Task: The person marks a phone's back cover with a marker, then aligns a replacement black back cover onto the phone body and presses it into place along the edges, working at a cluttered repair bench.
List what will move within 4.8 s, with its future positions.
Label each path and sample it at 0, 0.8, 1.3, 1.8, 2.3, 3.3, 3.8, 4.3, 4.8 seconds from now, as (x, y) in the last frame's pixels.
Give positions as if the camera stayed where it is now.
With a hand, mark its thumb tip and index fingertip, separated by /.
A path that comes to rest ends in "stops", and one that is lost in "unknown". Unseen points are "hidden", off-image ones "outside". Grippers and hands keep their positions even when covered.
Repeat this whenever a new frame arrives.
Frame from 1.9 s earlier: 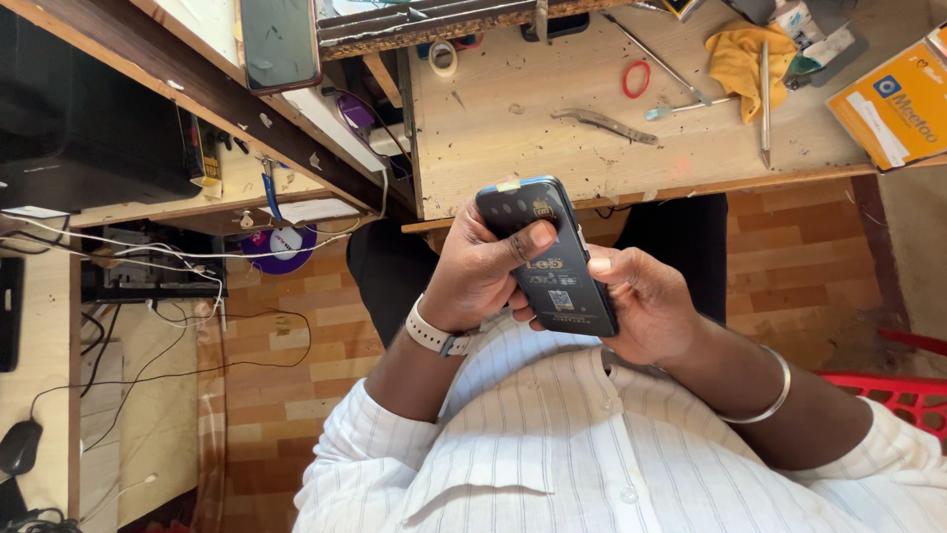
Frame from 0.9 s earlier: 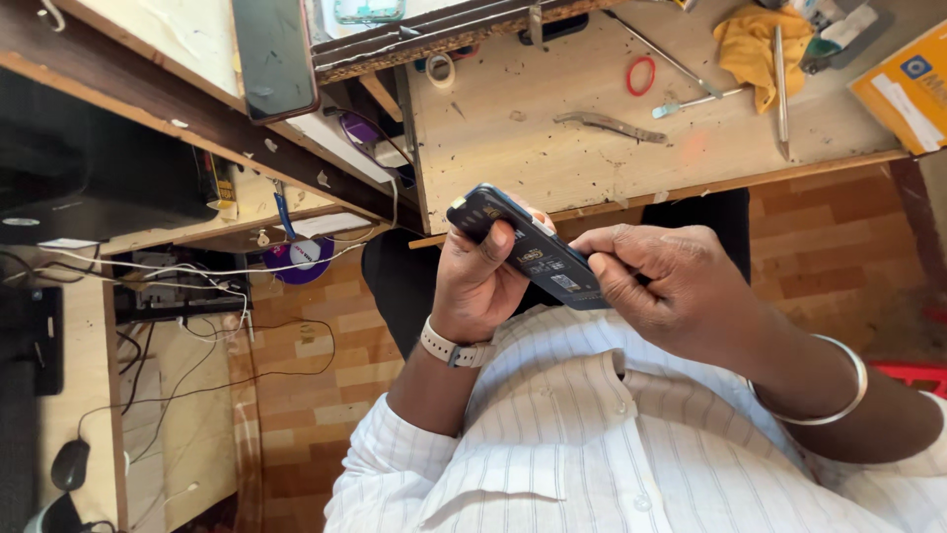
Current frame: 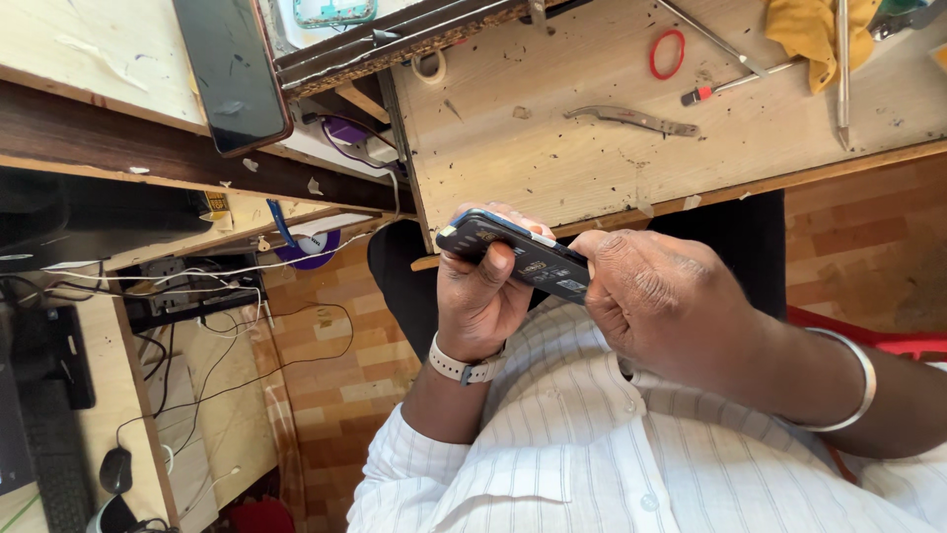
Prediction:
blue smartphone with printed black screen film: (533, 259) (618, 373) (643, 400) (642, 404) (640, 400) (629, 402) stops
thin metal pry tool: (709, 34) hidden hidden hidden (775, 136) (755, 429) (763, 453) (757, 445) (757, 447)
left hand: (502, 257)/(502, 229) (587, 354)/(579, 352) (613, 427)/(591, 409) (613, 435)/(586, 421) (610, 428)/(587, 417) (605, 425)/(587, 399) (607, 424)/(588, 398) (601, 417)/(579, 400) (600, 416)/(578, 404)
right hand: (593, 274)/(587, 246) (689, 378)/(681, 359) (686, 379)/(665, 345) unknown

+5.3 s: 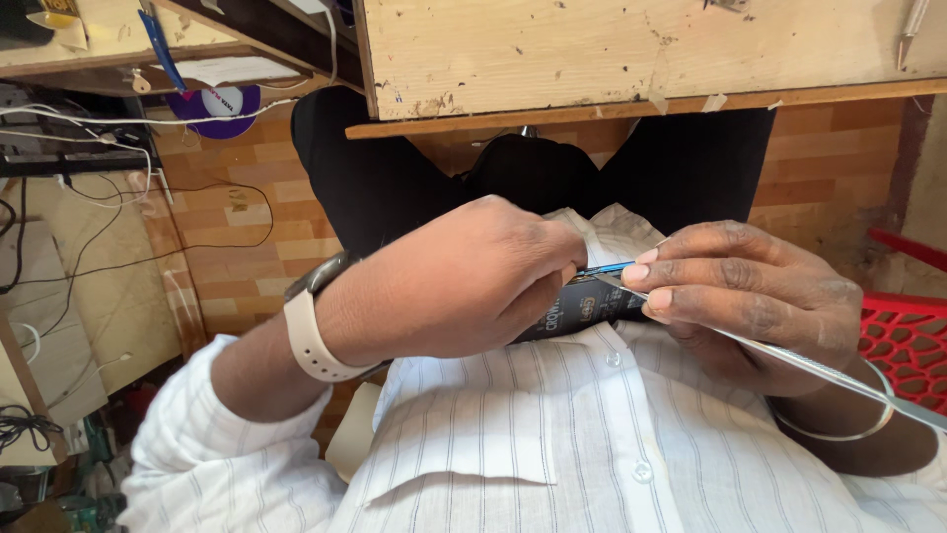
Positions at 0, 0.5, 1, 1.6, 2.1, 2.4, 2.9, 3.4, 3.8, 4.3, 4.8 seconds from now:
blue smartphone with printed black screen film: (601, 293) (608, 285) (616, 289) (609, 303) (606, 321) (605, 319) (607, 321) (597, 330) (600, 328) (595, 286) (586, 279)
thin metal pry tool: (777, 352) (786, 341) (862, 342) (650, 340) (653, 361) (657, 364) (660, 365) (655, 359) (666, 357) (680, 305) (670, 343)
left hand: (567, 286)/(555, 279) (589, 287)/(583, 269) (593, 292)/(582, 277) (597, 321)/(592, 299) (607, 340)/(596, 322) (606, 339)/(594, 320) (610, 338)/(596, 323) (577, 327)/(565, 317) (523, 324)/(522, 309) (528, 279)/(545, 248) (537, 271)/(545, 232)
right hand: (652, 324)/(659, 296) (660, 305)/(668, 282) (810, 336)/(820, 309) (614, 325)/(617, 292) (637, 348)/(625, 321) (630, 349)/(624, 319) (626, 345)/(625, 320) (618, 346)/(620, 322) (627, 344)/(634, 319) (630, 286)/(646, 260) (621, 290)/(645, 270)

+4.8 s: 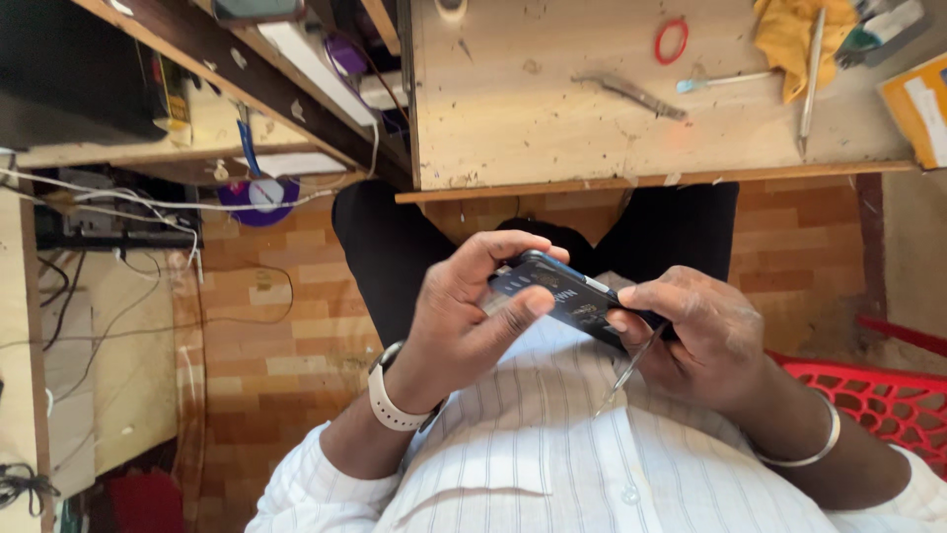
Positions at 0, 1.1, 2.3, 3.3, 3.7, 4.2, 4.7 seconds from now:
blue smartphone with printed black screen film: (579, 302) (585, 292) (569, 197) (611, 76) (620, 72) stops
thin metal pry tool: (648, 345) (662, 161) (658, 153) hidden hidden hidden hidden
left hand: (538, 290)/(544, 263) (529, 271)/(531, 240) (542, 136)/(557, 110) (577, 141)/(551, 115) (589, 158)/(560, 149) (595, 171)/(564, 165) (594, 173)/(563, 166)
right hand: (609, 318)/(626, 295) (662, 197)/(632, 170) (605, 181)/(531, 203) (677, 62)/(588, 72) (685, 66)/(592, 61) (689, 55)/(595, 48) (687, 45)/(586, 48)

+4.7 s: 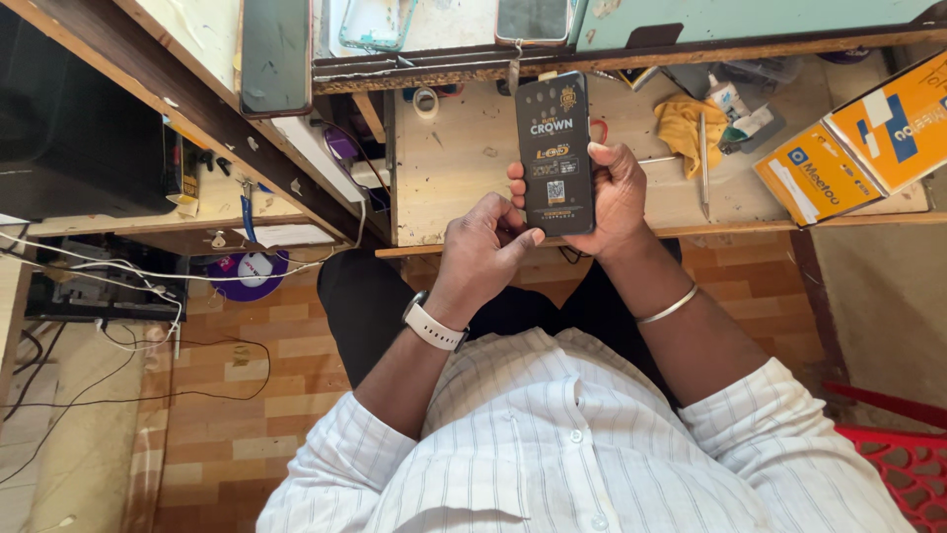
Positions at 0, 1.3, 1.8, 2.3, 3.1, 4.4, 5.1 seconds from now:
blue smartphone with printed black screen film: (555, 155) (552, 156) (547, 156) (548, 160) (534, 173) (537, 175) (527, 176)
left hand: (541, 234)/(516, 228) (545, 235)/(514, 230) (545, 238)/(510, 233) (516, 197)/(491, 197) (504, 174)/(508, 169) (504, 177)/(507, 170) (496, 176)/(499, 167)
right hand: (595, 133)/(522, 136) (589, 129)/(516, 135) (586, 133)/(514, 140) (589, 137)/(518, 144) (579, 153)/(506, 176) (586, 156)/(513, 181) (563, 156)/(497, 174)

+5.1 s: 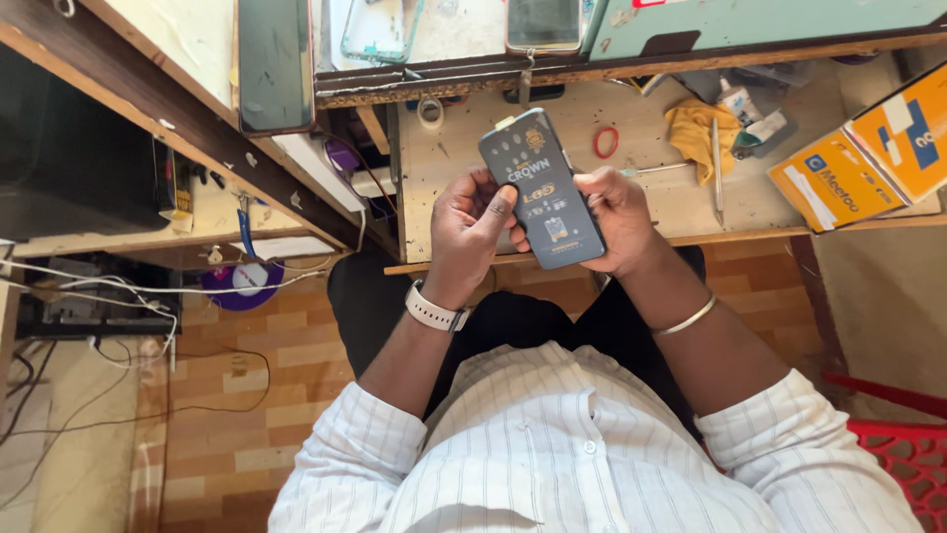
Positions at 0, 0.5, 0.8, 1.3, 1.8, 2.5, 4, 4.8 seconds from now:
blue smartphone with printed black screen film: (542, 190) (492, 198) (504, 211) (555, 254) (551, 253) (531, 252) (543, 322) (545, 312)
left hand: (510, 190)/(512, 180) (457, 171)/(522, 170) (459, 196)/(533, 187) (528, 242)/(552, 246) (527, 235)/(559, 228) (502, 220)/(567, 236) (563, 290)/(591, 279) (570, 272)/(583, 267)
right hand: (579, 169)/(511, 188) (495, 226)/(517, 171) (537, 243)/(550, 203) (562, 228)/(549, 202) (561, 230)/(551, 200) (546, 236)/(578, 185) (590, 296)/(621, 275) (603, 269)/(607, 259)

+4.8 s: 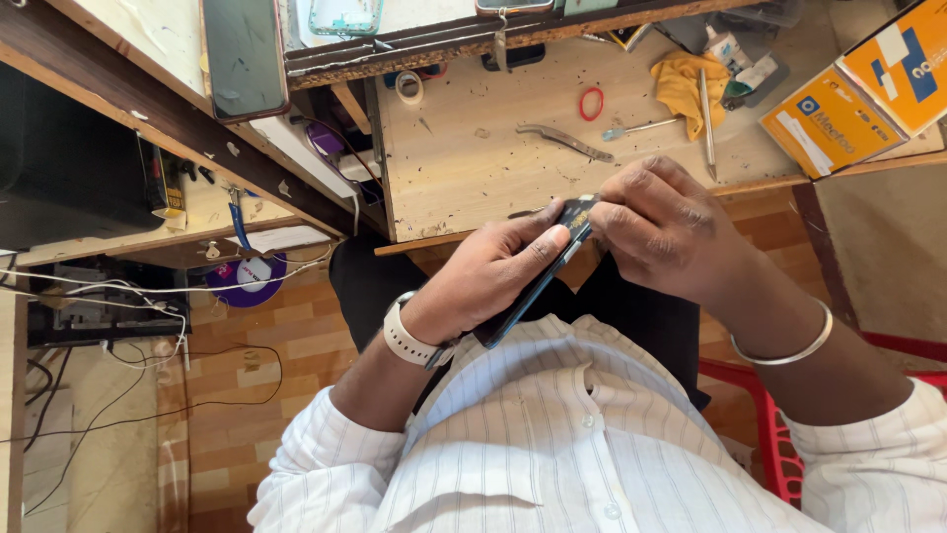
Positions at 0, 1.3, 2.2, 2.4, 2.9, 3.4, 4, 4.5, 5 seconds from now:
blue smartphone with printed black screen film: (539, 277) (489, 163) (476, 165) (478, 167) (481, 163) (498, 195) (494, 189) (493, 197) (500, 114)
left hand: (561, 234)/(576, 229) (473, 116)/(515, 138) (455, 128)/(501, 127) (452, 129)/(502, 130) (437, 117)/(502, 119) (491, 117)/(526, 139) (500, 119)/(528, 141) (505, 139)/(523, 140) (526, 148)/(513, 122)
right hand: (594, 228)/(596, 217) (513, 128)/(537, 89) (487, 120)/(506, 106) (485, 117)/(508, 109) (480, 112)/(509, 84) (509, 211)/(509, 168) (499, 232)/(494, 200) (502, 220)/(504, 202) (518, 117)/(557, 72)

